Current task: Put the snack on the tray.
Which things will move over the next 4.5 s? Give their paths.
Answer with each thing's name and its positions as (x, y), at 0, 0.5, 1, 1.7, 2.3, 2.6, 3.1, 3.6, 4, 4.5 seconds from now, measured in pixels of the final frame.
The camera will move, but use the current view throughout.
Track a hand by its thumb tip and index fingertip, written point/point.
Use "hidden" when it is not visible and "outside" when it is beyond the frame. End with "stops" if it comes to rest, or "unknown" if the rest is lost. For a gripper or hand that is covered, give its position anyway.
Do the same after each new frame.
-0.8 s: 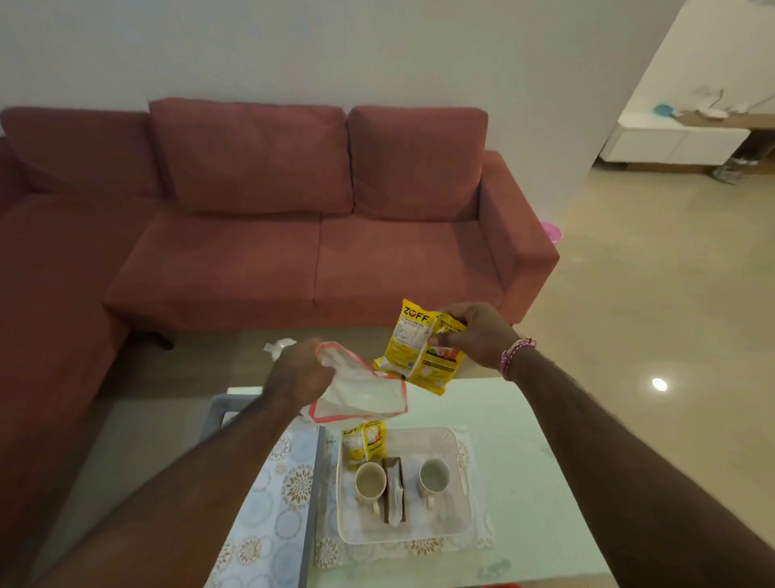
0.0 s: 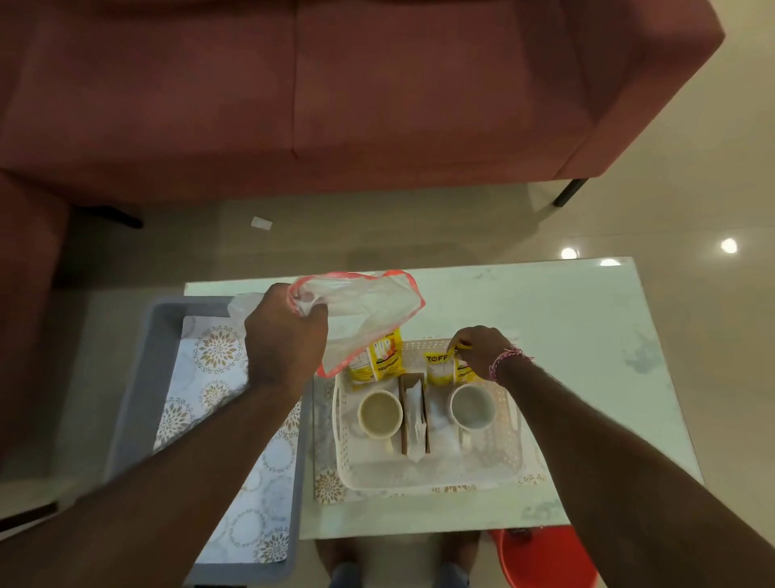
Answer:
clear plastic bag with red rim: (351, 315) (398, 312) (448, 236) (615, 456) outside outside (561, 549) (529, 549) (529, 549) hidden
gray tray with patterned liner: (212, 430) (212, 430) (212, 430) (212, 430) (212, 430) (212, 430) (212, 430) (212, 430) (212, 430) (202, 459)
left hand: (316, 295)/(301, 296) (362, 284)/(352, 294) (573, 319)/(430, 229) unknown
right hand: (461, 358)/(450, 356) (421, 366)/(430, 300) (496, 248)/(475, 193) unknown

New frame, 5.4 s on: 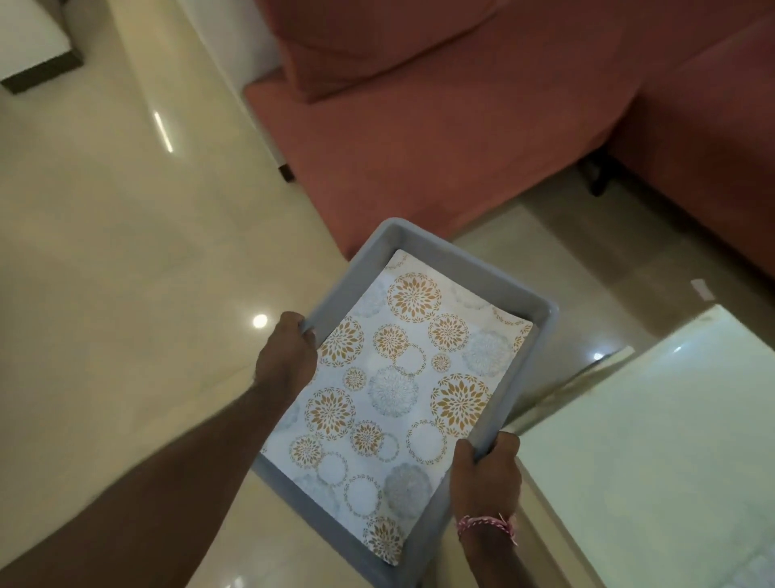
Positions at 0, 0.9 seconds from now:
gray tray with patterned liner: (397, 394) (376, 387)
right hand: (465, 444)/(487, 449) (431, 443)/(453, 445)

